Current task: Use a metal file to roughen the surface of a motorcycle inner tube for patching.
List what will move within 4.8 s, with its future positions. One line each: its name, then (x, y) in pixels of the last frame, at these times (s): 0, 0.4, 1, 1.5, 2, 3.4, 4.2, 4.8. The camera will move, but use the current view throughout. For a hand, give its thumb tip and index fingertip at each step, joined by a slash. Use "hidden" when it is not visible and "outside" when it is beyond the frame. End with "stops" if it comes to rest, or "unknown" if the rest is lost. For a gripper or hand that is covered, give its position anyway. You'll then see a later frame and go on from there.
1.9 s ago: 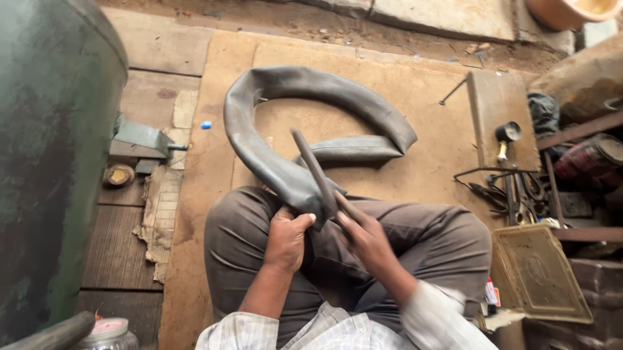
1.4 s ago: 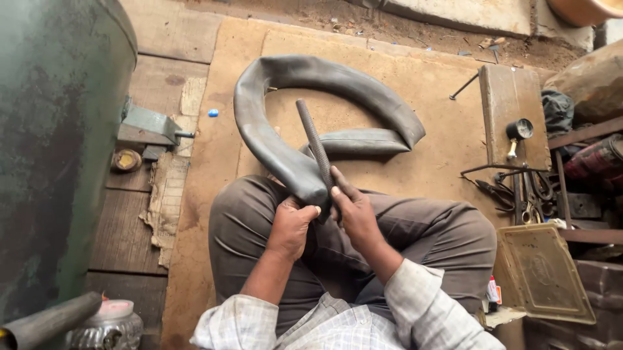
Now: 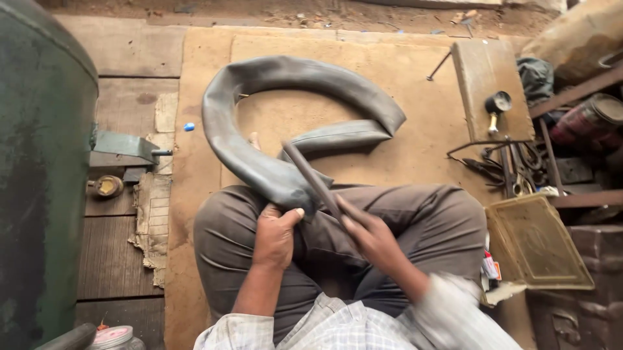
flat metal file: (313, 183) (292, 173) (336, 214) (297, 161) (290, 183) (305, 178) (325, 224) (327, 228)
left hand: (300, 209)/(299, 193) (303, 211)/(304, 197) (307, 213)/(305, 200) (303, 213)/(307, 203) (301, 210)/(304, 202) (299, 211)/(300, 196) stops
right hand: (344, 222)/(339, 198) (320, 213)/(316, 186) (360, 255)/(357, 226) (317, 204)/(317, 176) (315, 223)/(312, 194) (327, 215)/(325, 187) (353, 266)/(349, 238) (357, 270)/(352, 242)

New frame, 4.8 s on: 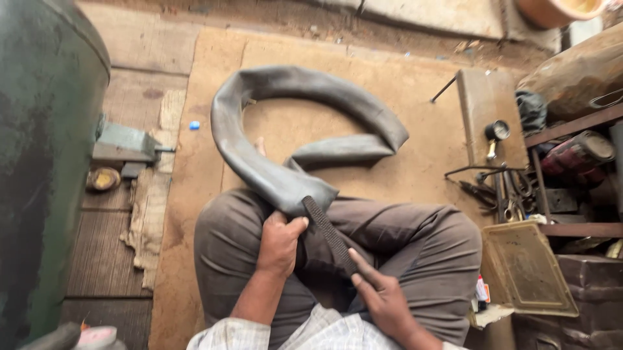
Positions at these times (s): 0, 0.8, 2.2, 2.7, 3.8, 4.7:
grey rubber inner tube: (231, 139) (228, 135) (229, 108) (221, 122) (230, 128) (228, 127)
flat metal file: (329, 235) (338, 175) (305, 182) (335, 186) (333, 188) (356, 181)
left hand: (306, 218)/(308, 202) (279, 193)/(288, 181) (269, 144)/(287, 146) (261, 155)/(278, 155) (275, 173)/(294, 165) (294, 190)/(292, 178)
right hand: (355, 280)/(353, 252) (347, 208)/(339, 208) (302, 179)/(299, 177) (342, 212)/(338, 216) (339, 217)/(342, 202) (346, 230)/(344, 224)

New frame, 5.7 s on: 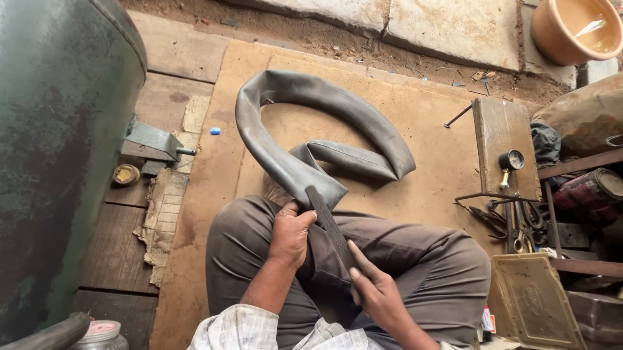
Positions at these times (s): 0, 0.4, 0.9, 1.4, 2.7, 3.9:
grey rubber inner tube: (254, 135) (255, 137) (253, 134) (256, 137) (264, 137) (266, 157)
flat metal file: (331, 229) (323, 187) (309, 159) (312, 178) (316, 168) (348, 187)
left hand: (316, 211)/(318, 197) (316, 213)/(318, 199) (315, 209)/(318, 199) (317, 213)/(320, 204) (320, 211)/(325, 202) (303, 229)/(297, 221)
right hand: (352, 270)/(350, 239) (339, 228)/(340, 200) (323, 208)/(326, 179) (328, 215)/(331, 188) (330, 214)/(332, 186) (355, 226)/(359, 200)

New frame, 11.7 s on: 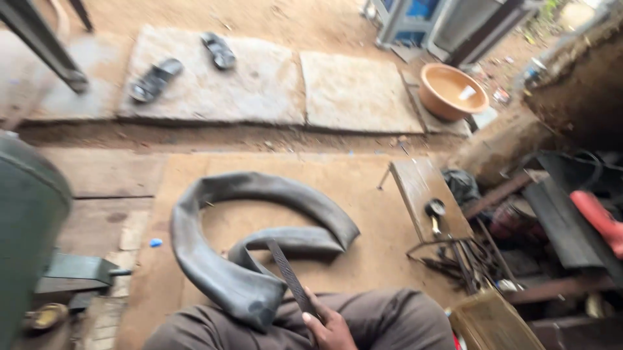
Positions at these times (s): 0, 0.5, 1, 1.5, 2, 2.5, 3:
grey rubber inner tube: (193, 251) (193, 251) (192, 255) (187, 249) (176, 241) (162, 236) (167, 231)
flat metal file: (291, 279) (292, 276) (294, 273) (291, 274) (281, 282) (270, 275) (279, 301)

